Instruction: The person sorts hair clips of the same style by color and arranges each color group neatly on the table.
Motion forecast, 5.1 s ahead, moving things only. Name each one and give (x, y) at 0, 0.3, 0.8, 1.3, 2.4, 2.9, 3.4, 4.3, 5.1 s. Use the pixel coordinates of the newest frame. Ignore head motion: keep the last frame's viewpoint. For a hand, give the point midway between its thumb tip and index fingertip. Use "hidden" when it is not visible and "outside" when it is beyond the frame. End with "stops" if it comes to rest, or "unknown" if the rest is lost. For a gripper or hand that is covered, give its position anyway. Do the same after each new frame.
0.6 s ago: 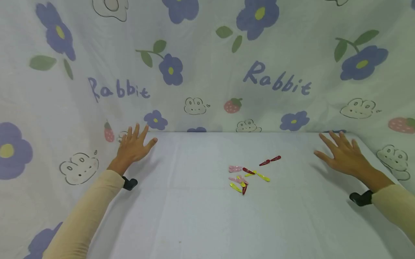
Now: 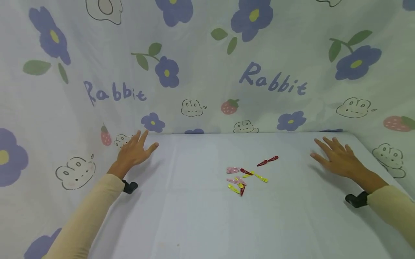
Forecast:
pink hair clip: (233, 172) (233, 172) (233, 172) (233, 172) (233, 172) (233, 172) (231, 171) (224, 173) (198, 165)
pink hair clip: (233, 168) (233, 168) (233, 168) (233, 168) (233, 168) (233, 168) (233, 168) (234, 162) (224, 162)
left hand: (146, 137) (150, 140) (164, 149) (178, 153) (205, 166) (217, 170) (223, 174) (217, 172) (195, 161)
right hand: (314, 147) (309, 149) (296, 150) (280, 152) (246, 159) (233, 163) (230, 169) (230, 166) (218, 158)

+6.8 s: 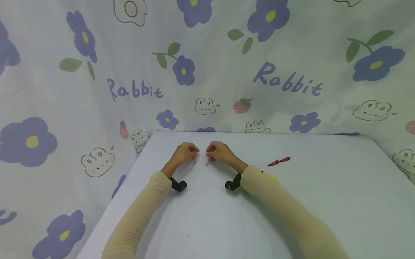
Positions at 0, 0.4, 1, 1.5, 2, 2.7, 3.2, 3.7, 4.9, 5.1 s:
pink hair clip: (207, 159) (203, 160) stops
left hand: (193, 153) (193, 155) (194, 157) (194, 158) stops
right hand: (203, 154) (200, 155) (199, 159) (198, 159) (198, 160) (198, 160) (198, 156) (206, 152) (247, 173) (248, 176)

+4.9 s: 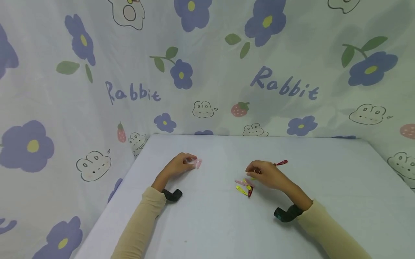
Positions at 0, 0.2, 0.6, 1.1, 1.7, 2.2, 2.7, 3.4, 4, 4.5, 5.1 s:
pink hair clip: (248, 182) (248, 182) (249, 182) (250, 181) (250, 181) (253, 181) (253, 179) (246, 175) (239, 170) (227, 163) (216, 157)
right hand: (244, 176) (246, 179) (244, 184) (246, 183) (245, 181) (247, 179) (248, 176) (242, 173) (235, 169) (222, 162) (211, 157)

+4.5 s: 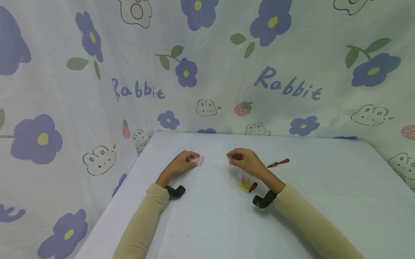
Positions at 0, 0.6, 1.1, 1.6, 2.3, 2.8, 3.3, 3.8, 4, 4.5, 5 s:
pink hair clip: (230, 161) (219, 155) (210, 159) (206, 161) stops
right hand: (225, 160) (214, 155) (206, 159) (202, 160) (201, 161) (202, 161) (201, 160) (200, 163) (200, 163) (201, 162) (205, 156)

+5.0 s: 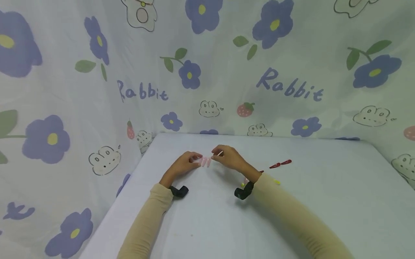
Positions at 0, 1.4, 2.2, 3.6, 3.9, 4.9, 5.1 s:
pink hair clip: hidden (246, 180) (245, 178) (248, 171) (247, 171) (245, 167) (243, 163)
right hand: (208, 157) (242, 181) (241, 183) (242, 172) (241, 172) (239, 168) (238, 165)

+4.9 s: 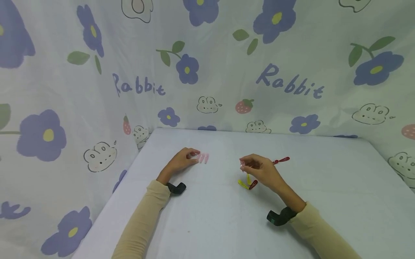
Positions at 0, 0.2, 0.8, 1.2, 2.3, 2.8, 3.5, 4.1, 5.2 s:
pink hair clip: (243, 165) (242, 161) (235, 156) (227, 154) (214, 156) (210, 158) stops
right hand: (238, 166) (236, 163) (231, 157) (222, 154) (209, 154) (206, 157) stops

